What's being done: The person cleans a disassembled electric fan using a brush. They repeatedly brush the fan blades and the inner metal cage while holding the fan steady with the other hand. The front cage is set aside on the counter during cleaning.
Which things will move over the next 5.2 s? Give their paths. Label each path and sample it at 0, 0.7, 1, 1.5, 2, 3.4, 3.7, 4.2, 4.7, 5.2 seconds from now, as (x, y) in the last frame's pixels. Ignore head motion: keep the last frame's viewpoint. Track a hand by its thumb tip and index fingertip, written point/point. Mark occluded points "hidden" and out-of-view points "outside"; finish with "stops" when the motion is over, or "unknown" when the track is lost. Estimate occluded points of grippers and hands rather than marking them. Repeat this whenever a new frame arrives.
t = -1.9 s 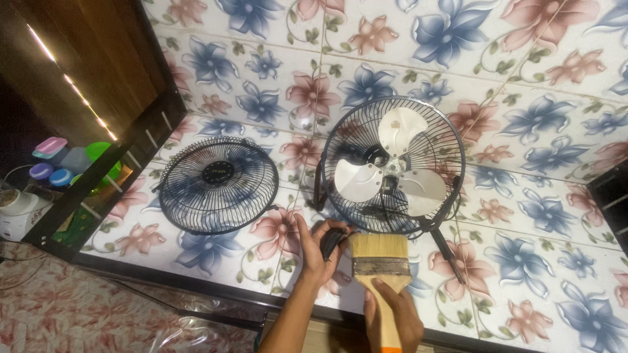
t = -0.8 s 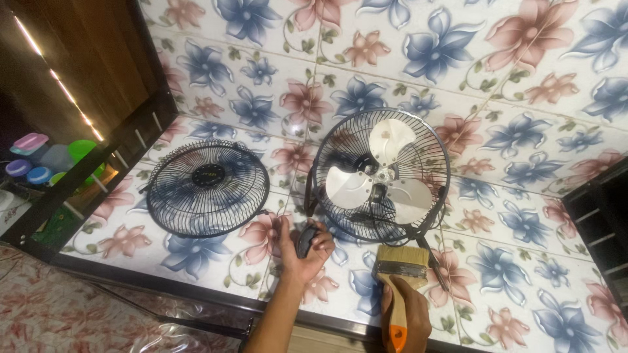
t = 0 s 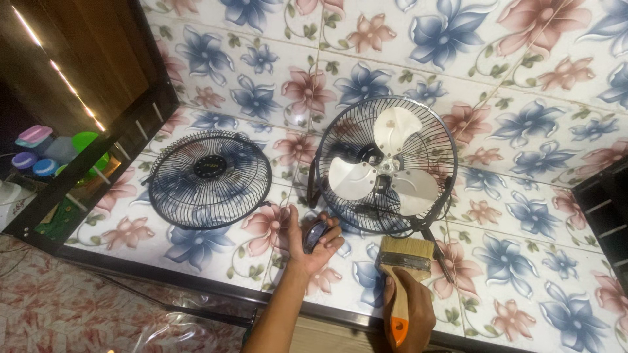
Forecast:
wide paintbrush with orange-tipped wooden handle: (403, 277) (404, 277) (403, 277) (403, 276) (404, 277) (411, 304) (470, 307) (363, 265) (389, 274) (361, 262)
small black plastic fan knob: (315, 234) (317, 239) (314, 234) (313, 233) (317, 233) (309, 222) (330, 231) (319, 227) (328, 231) (326, 232)
left hand: (289, 204)/(321, 220) (293, 204)/(325, 228) (302, 205)/(322, 218) (290, 206)/(315, 206) (311, 221)/(317, 212) (292, 207)/(301, 200) (316, 214)/(326, 216) (302, 215)/(316, 212) (309, 216)/(324, 214) (335, 228)/(334, 223)
right hand: (390, 279)/(400, 268) (390, 279)/(400, 269) (390, 279)/(399, 270) (390, 278)/(399, 269) (391, 279)/(401, 269) (416, 294)/(408, 292) (480, 295)/(463, 295) (365, 267)/(359, 261) (391, 289)/(389, 274) (350, 269)/(352, 264)

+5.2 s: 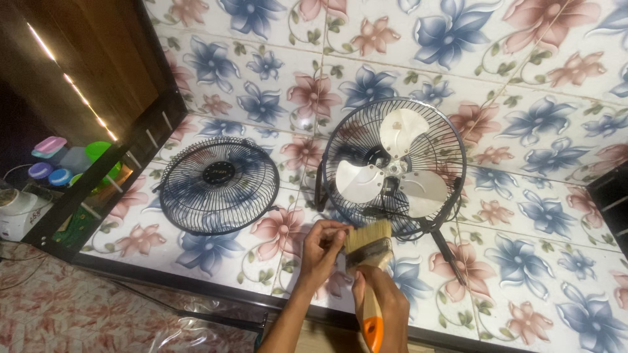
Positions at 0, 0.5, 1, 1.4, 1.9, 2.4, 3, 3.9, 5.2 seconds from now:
wide paintbrush with orange-tipped wooden handle: (370, 267) (371, 266) (370, 262) (387, 273) (384, 272) (370, 264) (378, 264) (386, 275) (380, 261)
left hand: (343, 233)/(342, 228) (343, 232)/(342, 231) (335, 228)/(340, 234) (328, 226)/(332, 235) (327, 222)/(333, 233) (328, 224)/(337, 233) (322, 219)/(337, 229) (313, 220)/(337, 229) (342, 236)/(345, 223)
right hand: (359, 274)/(361, 269) (361, 272)/(364, 265) (360, 269)/(360, 265) (378, 281)/(379, 277) (372, 278)/(373, 271) (359, 274)/(360, 268) (387, 272)/(379, 269) (390, 288)/(392, 272) (379, 272)/(406, 247)

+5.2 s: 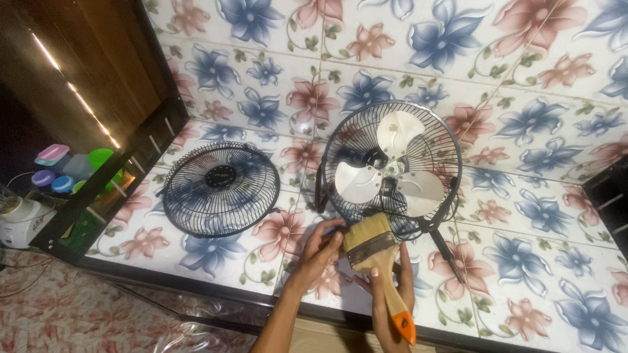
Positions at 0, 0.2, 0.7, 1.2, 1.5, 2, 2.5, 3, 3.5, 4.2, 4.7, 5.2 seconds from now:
wide paintbrush with orange-tipped wooden handle: (378, 260) (382, 262) (382, 272) (371, 283) (373, 285) (374, 273) (373, 272) (374, 286) (377, 285) stops
small black plastic fan knob: (339, 233) (342, 238) (343, 236) (341, 236) (339, 235) (339, 234) (341, 233) (333, 236) (321, 238) (322, 237) (327, 236) (330, 233)
left hand: (340, 236)/(344, 223) (347, 247)/(345, 229) (343, 243)/(343, 231) (331, 235)/(338, 230) (328, 232)/(337, 228) (333, 236)/(337, 229) (336, 237)/(343, 226) (332, 231)/(340, 223) (330, 231)/(328, 224) (329, 230)/(330, 226) (321, 229)/(329, 225) (323, 227)/(330, 220)
right hand: (377, 270)/(404, 245) (388, 273)/(408, 256) (395, 278)/(396, 262) (387, 283)/(382, 268) (391, 285)/(383, 270) (391, 278)/(390, 261) (388, 277)/(388, 259) (392, 282)/(384, 270) (397, 282)/(387, 268) stops

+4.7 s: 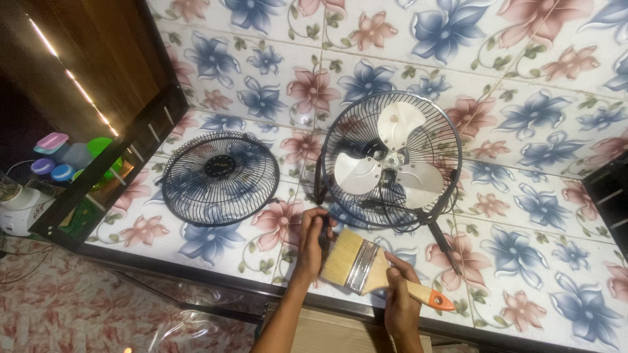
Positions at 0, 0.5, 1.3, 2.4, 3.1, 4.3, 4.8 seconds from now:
wide paintbrush with orange-tipped wooden handle: (374, 271) (374, 270) (375, 272) (381, 262) (383, 270) (364, 280) (372, 262)
left hand: (319, 218)/(327, 214) (322, 216)/(328, 209) (325, 227)/(327, 206) (313, 218)/(340, 227) stops
right hand: (394, 270)/(385, 257) (394, 271)/(387, 257) (396, 268)/(387, 259) (404, 266)/(396, 250) (406, 268)/(392, 255) (386, 274)/(377, 264) (392, 266)/(387, 252)

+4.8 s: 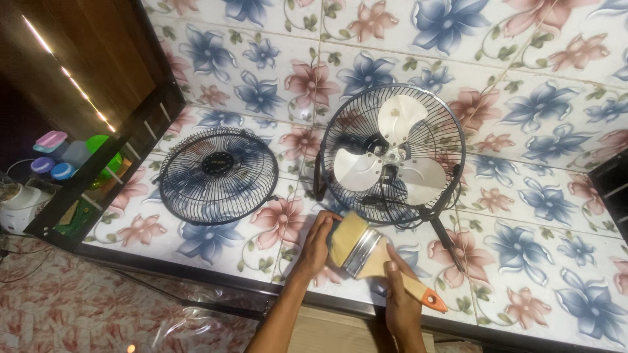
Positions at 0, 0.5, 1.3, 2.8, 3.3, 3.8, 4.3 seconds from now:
wide paintbrush with orange-tipped wooden handle: (373, 259) (372, 266) (387, 250) (370, 273) (368, 263) (385, 255) (362, 276)
right hand: (393, 263)/(387, 248) (392, 266)/(384, 253) (413, 261)/(405, 246) (395, 265)/(380, 255) (394, 264)/(383, 252) (408, 259)/(400, 244) (386, 268)/(373, 260)

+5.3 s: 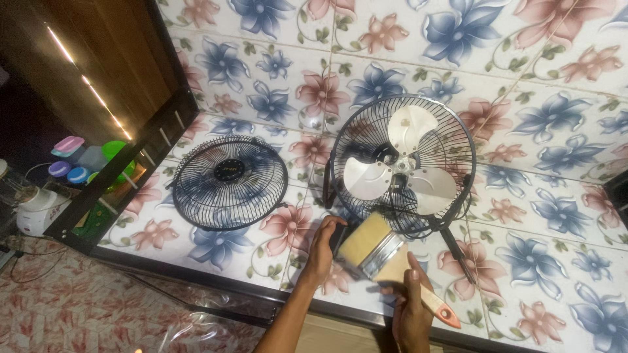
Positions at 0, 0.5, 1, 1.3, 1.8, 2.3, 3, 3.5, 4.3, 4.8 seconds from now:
wide paintbrush with orange-tipped wooden handle: (391, 263) (377, 281) (378, 269) (386, 269) (383, 269) (382, 269) (394, 269) (387, 265) stops
left hand: (331, 225)/(343, 228) (330, 224)/(342, 227) (330, 221)/(345, 227) (332, 221)/(346, 227) (330, 221)/(346, 226) (335, 221)/(350, 228) (327, 220)/(337, 210) (335, 224)/(339, 221) (338, 232)/(344, 218) (344, 236)/(343, 214)
right hand: (414, 275)/(407, 260) (402, 276)/(389, 266) (397, 272)/(392, 259) (409, 274)/(399, 261) (405, 269)/(397, 254) (404, 272)/(397, 259) (418, 273)/(410, 259) (412, 270)/(403, 255) (408, 270)/(402, 255) (402, 271)/(400, 257)

